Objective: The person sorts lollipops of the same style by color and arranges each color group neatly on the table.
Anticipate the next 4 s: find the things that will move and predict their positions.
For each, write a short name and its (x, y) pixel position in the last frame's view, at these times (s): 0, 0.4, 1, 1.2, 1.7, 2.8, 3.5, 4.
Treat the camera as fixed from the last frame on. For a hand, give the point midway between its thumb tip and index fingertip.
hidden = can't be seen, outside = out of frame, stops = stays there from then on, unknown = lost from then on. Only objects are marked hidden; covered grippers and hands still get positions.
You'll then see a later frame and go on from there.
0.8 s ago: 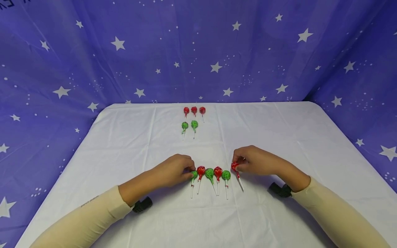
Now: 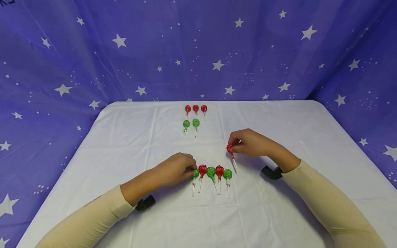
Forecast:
red lollipop: (230, 150) (225, 141) (217, 125) (216, 120) (210, 111) stops
right hand: (230, 151) (224, 142) (216, 124) (215, 119) (211, 109) (210, 108) (213, 113) (219, 145)

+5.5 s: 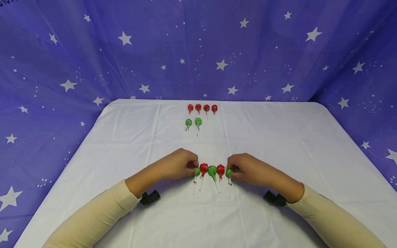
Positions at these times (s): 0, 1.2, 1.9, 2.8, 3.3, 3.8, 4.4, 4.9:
green lollipop: (197, 173) (208, 120) stops
left hand: (194, 173) (208, 119) (209, 122) (209, 118) (208, 136) (204, 156) (203, 170) (203, 171)

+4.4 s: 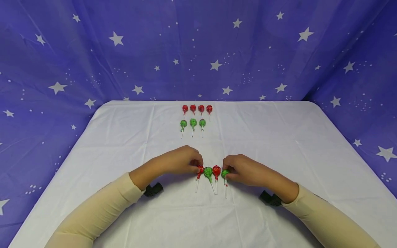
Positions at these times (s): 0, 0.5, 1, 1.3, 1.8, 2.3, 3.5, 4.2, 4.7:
green lollipop: (225, 176) (225, 174) (223, 159) (221, 148) (213, 131) (210, 125) stops
right hand: (224, 177) (224, 176) (224, 159) (221, 148) (212, 130) (209, 123) (215, 135) (216, 172) (217, 172)

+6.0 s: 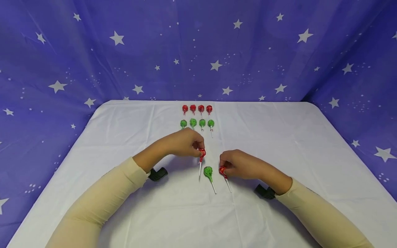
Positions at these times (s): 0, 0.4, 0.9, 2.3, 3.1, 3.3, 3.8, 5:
red lollipop: (202, 154) (211, 124) (219, 109) stops
left hand: (200, 155) (209, 123) (219, 107) (217, 108) (215, 116) (211, 130) (209, 168) (209, 176)

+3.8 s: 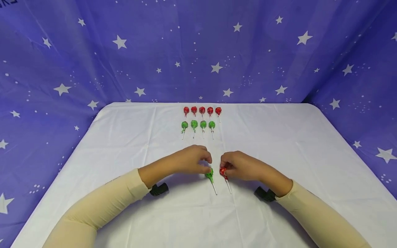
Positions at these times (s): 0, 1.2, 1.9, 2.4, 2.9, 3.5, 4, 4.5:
red lollipop: (223, 174) (223, 173) (225, 137) (225, 115) (226, 111) stops
left hand: (209, 169) (209, 176) (210, 176) (210, 176) (209, 176) (208, 177) (209, 177) (211, 175)
right hand: (223, 173) (222, 173) (225, 136) (226, 114) (227, 108) (225, 109) (227, 108) (232, 110)

